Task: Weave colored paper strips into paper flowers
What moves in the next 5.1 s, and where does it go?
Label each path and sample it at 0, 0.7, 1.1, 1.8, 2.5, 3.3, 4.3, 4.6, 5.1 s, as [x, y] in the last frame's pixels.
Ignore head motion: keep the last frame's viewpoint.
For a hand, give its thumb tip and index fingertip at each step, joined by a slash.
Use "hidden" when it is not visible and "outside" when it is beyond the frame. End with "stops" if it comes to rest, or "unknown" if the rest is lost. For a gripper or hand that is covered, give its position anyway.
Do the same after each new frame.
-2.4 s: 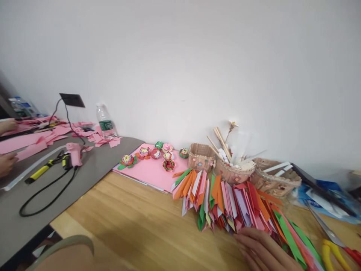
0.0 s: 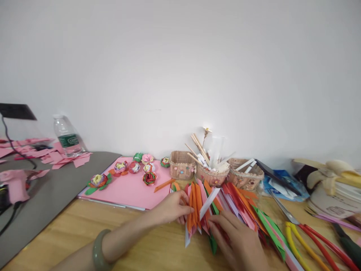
folded orange paper strip: hidden [195, 209] [197, 217] [221, 202] [203, 222] [169, 220] [178, 190] [181, 191] [190, 202]
left hand: [195, 209]/[189, 205] [194, 212]/[190, 205] [195, 210]/[193, 207] [188, 201]/[189, 201] [204, 221]/[200, 234] [187, 204]/[177, 211] [174, 194]/[171, 198] [182, 196]/[181, 189] [195, 201]/[193, 204]
right hand: [212, 222]/[207, 225] [210, 211]/[207, 209] [202, 223]/[198, 216] [220, 201]/[218, 206] [206, 224]/[203, 228] [226, 227]/[221, 236] [210, 225]/[203, 226] [201, 216]/[204, 224] [216, 204]/[219, 211]

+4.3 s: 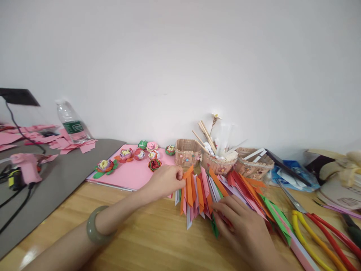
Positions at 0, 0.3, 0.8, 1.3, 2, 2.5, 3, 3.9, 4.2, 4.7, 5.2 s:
folded orange paper strip: [185, 177] [188, 178] [198, 188] [202, 191] [208, 191] [205, 187] [195, 177] [198, 180] [201, 187] [201, 191] [201, 192]
folded red paper strip: hidden hidden [218, 178] [206, 188] [210, 194] [206, 194] hidden hidden hidden [205, 199] [204, 199]
folded pink paper strip: hidden hidden hidden hidden hidden hidden hidden [214, 178] [204, 184] stops
left hand: [181, 181]/[178, 184] [189, 183]/[187, 177] [203, 188]/[200, 191] [207, 190]/[203, 183] [213, 199]/[213, 193] [210, 190]/[212, 188] [199, 177]/[202, 175] [201, 182]/[202, 179] [207, 189]/[209, 185] [207, 187]/[208, 189] [208, 187]/[208, 185]
right hand: [217, 211]/[210, 211] [207, 202]/[211, 210] [224, 192]/[227, 199] [215, 205]/[211, 210] [212, 199]/[212, 204] [214, 196]/[212, 205] [211, 198]/[211, 205] [227, 193]/[222, 190] [213, 198]/[206, 190] [211, 204]/[201, 194] [224, 195]/[219, 197]

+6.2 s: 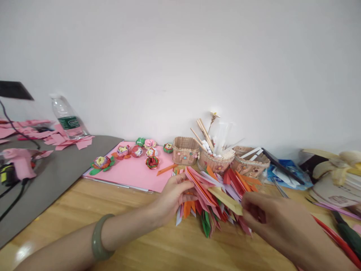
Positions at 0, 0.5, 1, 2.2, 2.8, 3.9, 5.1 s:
folded orange paper strip: [197, 192] [202, 191] [200, 191] [203, 187] [204, 190] hidden [207, 175]
folded red paper strip: [199, 196] [203, 198] [201, 196] [205, 190] hidden hidden [222, 254]
folded pink paper strip: [202, 187] [205, 189] [202, 188] [201, 191] [206, 186] [203, 182] [209, 176]
folded pale yellow paper strip: [227, 200] [207, 186] [204, 186] [204, 187] [206, 185] [216, 179] hidden
left hand: [199, 183]/[202, 181] [201, 184]/[202, 180] [201, 184]/[202, 178] [201, 183]/[204, 175] [201, 181]/[202, 172] [193, 173]/[196, 179] [198, 183]/[195, 178]
right hand: [247, 211]/[251, 221] [225, 205]/[220, 209] [220, 215]/[210, 215] [208, 203]/[202, 193] [211, 198]/[209, 190] [228, 189]/[225, 185] [213, 199]/[213, 195]

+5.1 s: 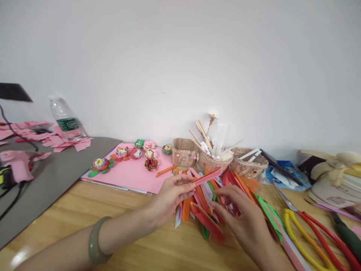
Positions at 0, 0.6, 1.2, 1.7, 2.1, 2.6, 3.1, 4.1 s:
folded orange paper strip: [205, 177] [205, 181] [215, 187] [211, 180] [215, 191] [214, 238] [214, 238] hidden
folded pink paper strip: [208, 178] [208, 183] [216, 189] [210, 184] [210, 196] [215, 245] stops
folded pale yellow paper strip: hidden [206, 219] [216, 195] [245, 184] [252, 181] [215, 207] [210, 207] [199, 193]
left hand: [197, 185]/[194, 179] [198, 188]/[192, 183] [206, 193]/[199, 190] [197, 184]/[196, 182] [198, 194]/[200, 193] [211, 198]/[212, 205] [218, 213]/[205, 206] [206, 191]/[201, 191]
right hand: [212, 200]/[212, 197] [208, 213]/[211, 222] [222, 191]/[218, 201] [250, 183]/[255, 187] [260, 179]/[271, 171] [218, 198]/[220, 192] [215, 203]/[218, 213] unknown

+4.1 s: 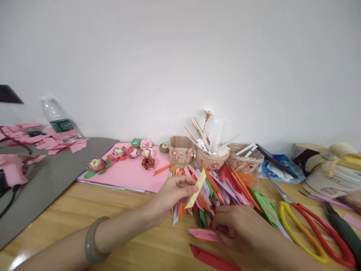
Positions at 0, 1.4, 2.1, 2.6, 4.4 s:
folded orange paper strip: hidden [201, 203] [203, 193] [200, 197] [193, 190]
folded red paper strip: [215, 260] [215, 260] [215, 260] [215, 260] [206, 248]
folded pink paper strip: [206, 236] [230, 247] [217, 187] [214, 191] [195, 187]
folded pale yellow paper strip: [196, 189] [201, 196] [199, 193] [197, 197] [192, 190]
left hand: [202, 187]/[198, 187] [212, 202]/[206, 196] [209, 200]/[203, 194] [209, 200]/[205, 193] [201, 186]/[203, 182]

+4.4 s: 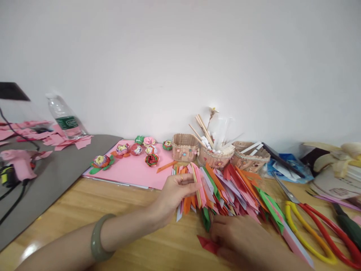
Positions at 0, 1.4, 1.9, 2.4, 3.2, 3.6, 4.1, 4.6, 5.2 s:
folded orange paper strip: [198, 187] hidden hidden [194, 262] [184, 257] [183, 257] [182, 257] [186, 245] [186, 245]
folded red paper strip: [210, 245] [212, 212] [215, 212] [197, 263] [190, 262] [189, 260] [187, 257] [191, 247] [191, 247]
folded pink paper strip: [200, 184] [210, 210] hidden hidden [187, 260] [186, 259] [185, 257] [189, 246] [189, 246]
folded pale yellow paper strip: [196, 187] [207, 208] [215, 205] [191, 258] [178, 251] [177, 256] [176, 262] [182, 246] [182, 246]
left hand: [206, 184]/[208, 180] [223, 217]/[223, 218] [221, 223]/[221, 228] [199, 190]/[199, 196] [190, 216]/[189, 217] [191, 257]/[194, 243] [199, 235]/[196, 223] [193, 203]/[188, 203] [192, 195]/[187, 198]
right hand: [212, 242]/[215, 249] [219, 193]/[218, 195] [221, 190]/[218, 189] [205, 247]/[210, 248] [212, 204]/[211, 208] [216, 199]/[215, 207] [219, 208]/[221, 215] [216, 203]/[214, 212] [216, 190]/[216, 198]

